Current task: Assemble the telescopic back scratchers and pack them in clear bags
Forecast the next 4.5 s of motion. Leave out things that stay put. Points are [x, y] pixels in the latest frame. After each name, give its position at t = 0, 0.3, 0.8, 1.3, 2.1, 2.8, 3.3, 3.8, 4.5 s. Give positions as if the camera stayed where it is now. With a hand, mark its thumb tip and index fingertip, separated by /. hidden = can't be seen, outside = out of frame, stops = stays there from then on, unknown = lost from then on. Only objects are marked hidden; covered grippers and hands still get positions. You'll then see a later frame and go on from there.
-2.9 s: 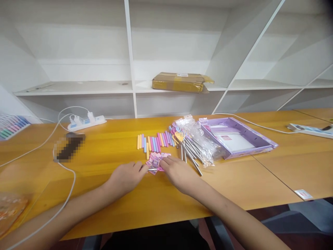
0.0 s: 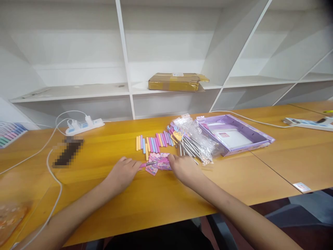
pink telescopic back scratcher: [151, 164] [164, 152] [175, 156] [173, 153] [146, 150] [145, 153] [146, 155] [142, 151] [149, 164]
clear plastic bag: hidden hidden hidden hidden hidden hidden [205, 139] [185, 149] [141, 170]
left hand: [141, 167]/[139, 169] [106, 161]/[107, 161] [108, 168]/[105, 171] [108, 167]/[109, 167] [139, 158]/[139, 162] [140, 161]/[141, 165] [140, 162]/[140, 167] [137, 160]/[141, 157] [151, 179]/[149, 183]
right hand: [175, 163]/[173, 164] [231, 147]/[229, 145] [247, 149]/[248, 153] [240, 144]/[245, 148] [178, 139]/[183, 142] [196, 137]/[205, 136] [197, 137]/[204, 135] unknown

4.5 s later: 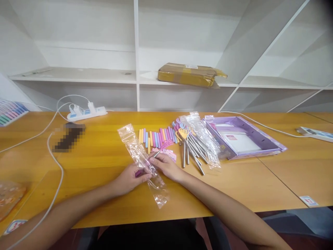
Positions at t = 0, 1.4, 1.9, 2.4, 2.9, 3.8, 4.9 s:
pink telescopic back scratcher: [151, 159] [152, 154] [149, 158] [137, 146] [132, 152] [126, 159] [133, 155]
clear plastic bag: [142, 164] [116, 139] [120, 145] [107, 139] [112, 146] [115, 154] [128, 150]
left hand: [151, 174]/[149, 177] [129, 146]/[130, 149] [141, 157]/[143, 157] [123, 142]/[125, 144] [133, 150]/[134, 152] [142, 165]/[144, 163] [147, 167]/[148, 170]
right hand: [151, 158]/[148, 160] [158, 155]/[153, 152] [157, 164]/[153, 142] [160, 155]/[162, 160] [156, 162]/[159, 166] [153, 170]/[156, 168] [152, 172]/[151, 171]

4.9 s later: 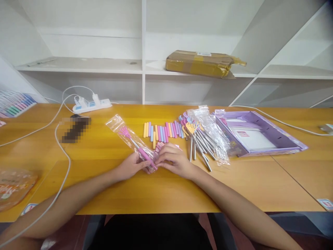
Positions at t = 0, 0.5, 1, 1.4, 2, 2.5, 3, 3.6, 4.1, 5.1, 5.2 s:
pink telescopic back scratcher: [138, 149] [138, 149] [140, 149] [141, 149] [143, 150] [150, 157] [152, 190] [153, 195] [154, 198] stops
clear plastic bag: [133, 143] [134, 143] [136, 143] [137, 144] [140, 144] [148, 151] [153, 193] [153, 195] [154, 198] [156, 196] [156, 196]
small pink label card: hidden hidden hidden hidden hidden hidden hidden [177, 150] [153, 163] [154, 148] [154, 148]
left hand: [153, 161]/[153, 164] [153, 162]/[153, 163] [155, 169]/[153, 166] [155, 170]/[153, 166] [155, 174]/[154, 168] [153, 182]/[156, 176] [147, 152]/[146, 150] [145, 155]/[144, 150] [147, 150]/[151, 149] [150, 154]/[156, 153] [150, 154]/[156, 154]
right hand: [157, 166]/[156, 165] [155, 165]/[154, 160] [154, 165]/[153, 157] [153, 169]/[161, 170] [153, 170]/[155, 176] [155, 164]/[156, 166] [151, 180]/[158, 182] [176, 153]/[180, 150] [159, 161]/[157, 161] [161, 147]/[155, 145] [161, 148]/[153, 145]

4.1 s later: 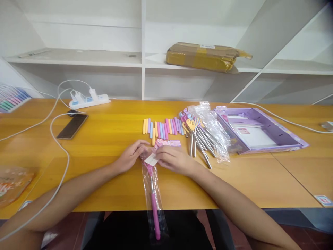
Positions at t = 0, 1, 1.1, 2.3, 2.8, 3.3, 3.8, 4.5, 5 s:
small pink label card: [152, 160] [153, 145] [153, 145] [153, 146] [152, 148] [152, 150] [151, 152] [148, 153] [148, 151]
left hand: [146, 147]/[150, 146] [149, 151]/[155, 150] [149, 151]/[155, 151] [149, 151]/[151, 137] [150, 153]/[154, 149] [149, 153]/[151, 144] [150, 156]/[152, 154] [148, 150]/[150, 153] [149, 154]/[151, 152]
right hand: [159, 158]/[157, 158] [160, 144]/[154, 142] [160, 145]/[153, 142] [160, 143]/[154, 143] [161, 146]/[152, 141] [161, 147]/[152, 143] [160, 156]/[152, 158] [159, 161]/[148, 158] [159, 161]/[146, 158]

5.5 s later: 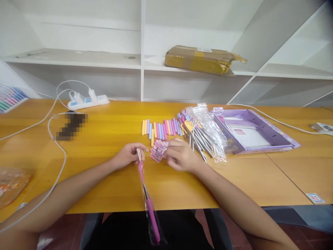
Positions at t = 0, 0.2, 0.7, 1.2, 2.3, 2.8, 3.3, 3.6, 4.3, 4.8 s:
pink telescopic back scratcher: [148, 199] [153, 196] [199, 129] [226, 124] [233, 130] stops
clear plastic bag: [148, 196] [152, 193] [201, 126] [225, 123] [232, 129] stops
small pink label card: [139, 154] [145, 150] [168, 156] [218, 110] stops
yellow handle grip: [143, 127] [143, 127] [143, 127] [143, 127] [143, 127] [134, 127] [135, 134] [143, 139] [143, 143] [144, 144]
telescopic metal rod with yellow claw: [197, 147] [197, 147] [197, 147] [197, 147] [199, 147] [212, 124] [192, 127] [179, 134] [176, 137] [171, 139]
left hand: [146, 157]/[147, 153] [148, 157]/[145, 156] [137, 139]/[142, 143] [140, 143]/[144, 147] [141, 141]/[145, 131] [130, 134]/[131, 133] [133, 135]/[133, 135] [139, 141]/[139, 143] [141, 145]/[142, 148] [141, 146]/[143, 148]
right hand: [164, 156]/[165, 161] [153, 183]/[159, 180] [196, 129]/[194, 131] [232, 128]/[230, 129] [190, 137]/[198, 140] [203, 121]/[210, 130] [199, 119]/[195, 125] [189, 123]/[184, 131] [188, 126]/[182, 135] [184, 129]/[176, 137]

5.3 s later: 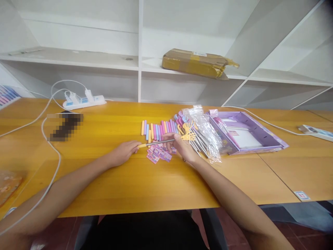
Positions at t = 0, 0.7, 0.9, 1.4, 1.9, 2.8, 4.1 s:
yellow handle grip: [141, 146] [141, 147] [141, 147] [137, 143] [134, 146] [135, 152] [137, 148]
telescopic metal rod with yellow claw: [164, 142] [163, 143] [163, 143] [164, 136] [163, 143] [162, 148] [159, 147]
left hand: [138, 148]/[141, 148] [137, 149]/[142, 148] [137, 149]/[142, 147] [139, 144]/[138, 145] [137, 145]/[135, 146] [140, 152]/[136, 151] [143, 150]/[138, 150]
right hand: [174, 135]/[162, 138] [173, 136]/[161, 140] [173, 136]/[160, 140] [186, 123]/[183, 130] [183, 134]/[182, 138] [179, 139]/[178, 143] [170, 138]/[168, 141]

